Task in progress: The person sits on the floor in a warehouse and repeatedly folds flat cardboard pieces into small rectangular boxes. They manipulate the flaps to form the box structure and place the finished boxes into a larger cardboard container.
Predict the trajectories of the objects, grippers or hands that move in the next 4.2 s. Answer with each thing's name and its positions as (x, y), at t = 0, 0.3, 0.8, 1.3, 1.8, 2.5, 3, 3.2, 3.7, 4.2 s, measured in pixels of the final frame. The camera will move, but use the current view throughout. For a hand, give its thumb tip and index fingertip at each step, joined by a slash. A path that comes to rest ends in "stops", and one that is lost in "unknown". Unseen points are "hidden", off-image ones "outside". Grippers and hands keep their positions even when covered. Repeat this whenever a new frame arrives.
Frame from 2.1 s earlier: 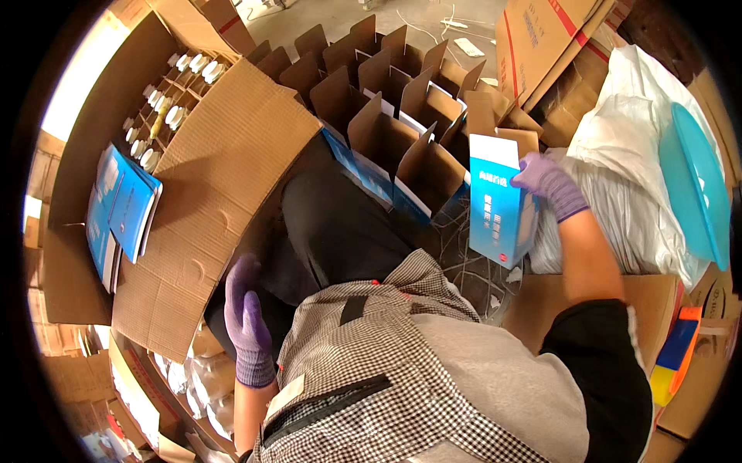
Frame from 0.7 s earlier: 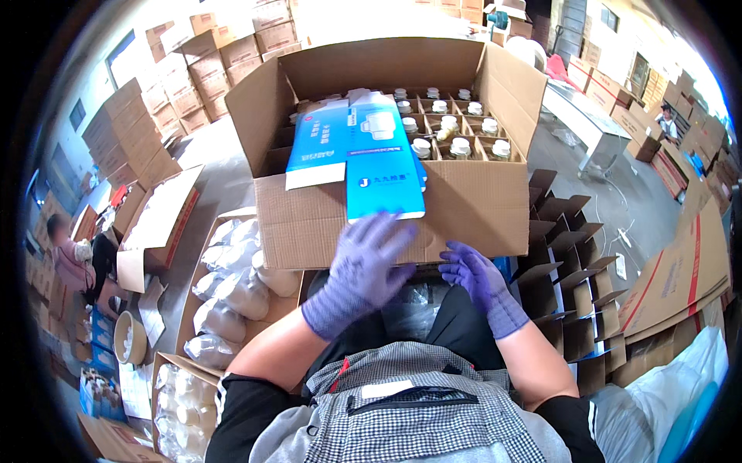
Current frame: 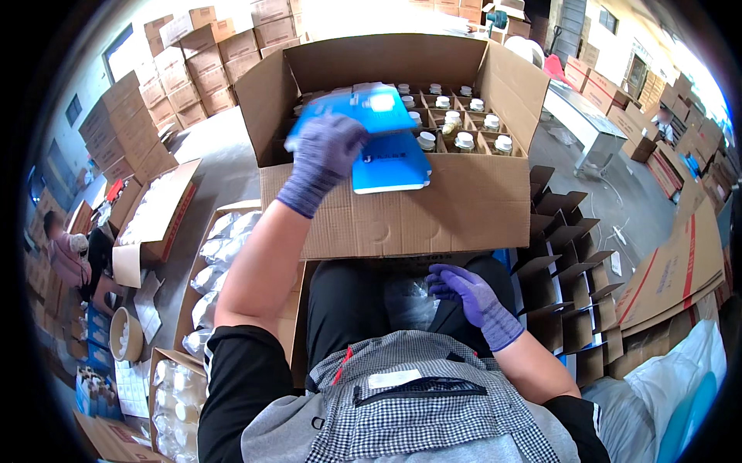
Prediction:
blue cardboard product box: (354, 118) (385, 218) (381, 205) (409, 292) (429, 296) (447, 325) (432, 303) (421, 313) (440, 317) (554, 299)
left hand: (363, 141)/(361, 138) (413, 337)/(425, 328) (257, 160)/(273, 148) (288, 236)/(291, 208) (338, 251)/(344, 225) (397, 356)/(391, 318) (383, 289)/(378, 234) (372, 279)/(392, 261) (400, 290)/(419, 269) (392, 215)/(421, 191)
right hand: (449, 271)/(435, 267) (477, 217)/(437, 221) (460, 282)/(454, 248) (512, 320)/(514, 293) (537, 302)/(509, 275) (472, 413)/(462, 376) (448, 351)/(451, 299) (428, 383)/(416, 337) (488, 268)/(477, 229) (549, 216)/(547, 207)

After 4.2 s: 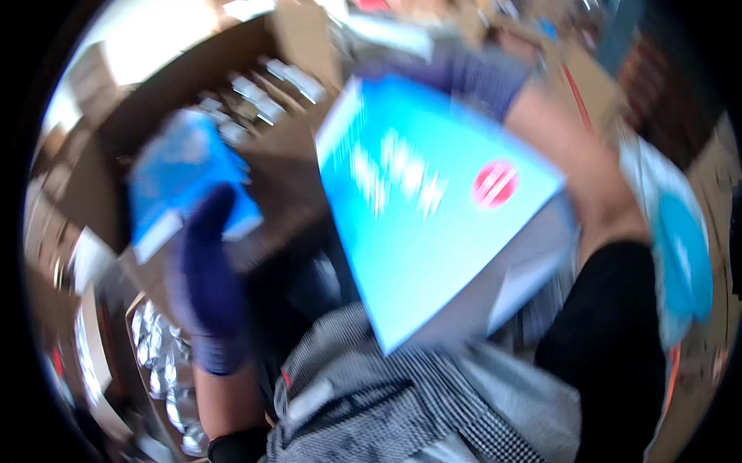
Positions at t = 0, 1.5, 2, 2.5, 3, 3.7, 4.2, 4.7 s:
blue cardboard product box: (435, 208) (492, 273) stops
blue cardboard product box: (185, 179) (190, 153) (233, 161) (225, 256) (275, 318) (263, 301) (260, 306) (358, 310)
left hand: (200, 232)/(223, 187) (245, 226)/(230, 191) (305, 301)/(288, 266) (115, 237)/(121, 223) (265, 432)/(236, 293) (259, 288)/(244, 235) (240, 285)/(255, 261) (167, 291)/(197, 209)
right hand: (374, 129)/(375, 121) (473, 250)/(471, 231) (290, 195)/(276, 196) (363, 218)/(327, 179) (406, 220)/(394, 179) (360, 300)/(330, 258) (374, 394)/(332, 347) (296, 201)/(328, 205)

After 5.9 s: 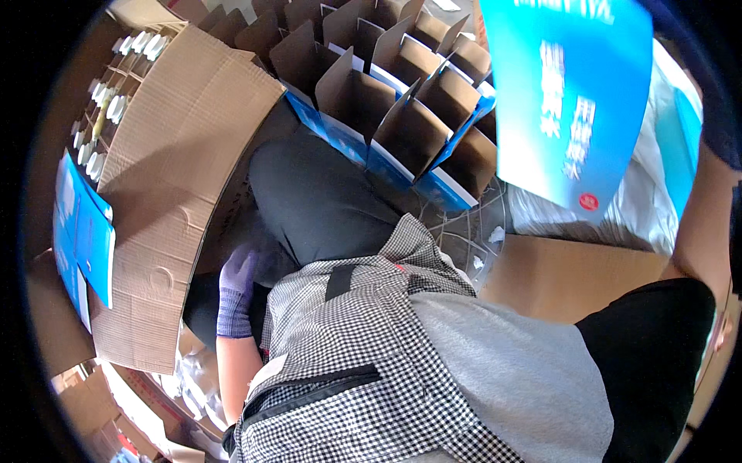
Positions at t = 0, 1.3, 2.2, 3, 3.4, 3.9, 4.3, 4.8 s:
blue cardboard product box: (566, 98) (516, 188) hidden hidden hidden hidden hidden hidden
blue cardboard product box: (83, 237) (83, 237) (93, 244) (144, 316) (182, 345) (237, 403) (221, 405) (229, 409)
left hand: (253, 253)/(249, 245) (264, 284)/(252, 266) (191, 345)/(168, 329) (101, 417)/(90, 409) (119, 421)/(114, 409) outside/(208, 453) (216, 420)/(184, 409) (168, 409)/(162, 348)

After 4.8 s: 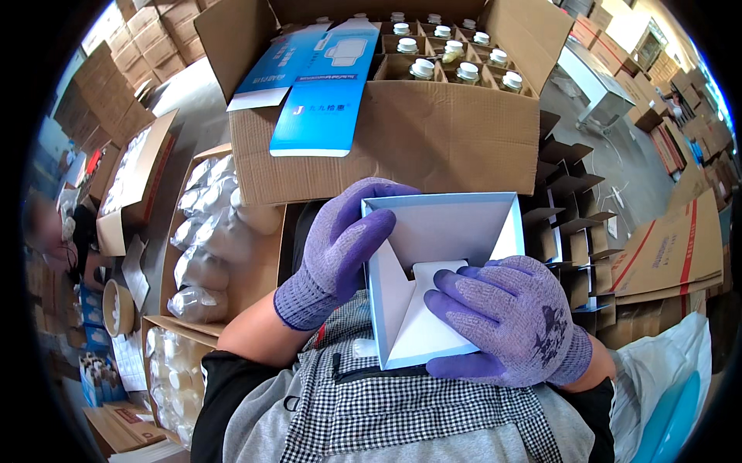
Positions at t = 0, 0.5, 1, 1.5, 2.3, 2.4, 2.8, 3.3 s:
blue cardboard product box: (443, 278) (456, 327) (583, 289) (521, 379) (529, 383) (533, 376) hidden hidden
blue cardboard product box: (311, 83) (311, 83) (311, 83) (311, 83) (311, 83) (317, 70) (300, 31) (391, 111)
left hand: (390, 219)/(411, 199) (408, 275)/(436, 226) (409, 139)/(462, 124) (421, 234)/(430, 234) (370, 169)/(375, 107) (329, 168)/(335, 103) (246, 70)/(249, 52) (342, 215)/(309, 168)
right hand: (438, 371)/(440, 301) (543, 170)/(524, 142) (673, 270)/(675, 247) (525, 412)/(535, 405) (542, 385)/(538, 385) (543, 351)/(537, 345) (452, 271)/(444, 244) (444, 171)/(434, 161)

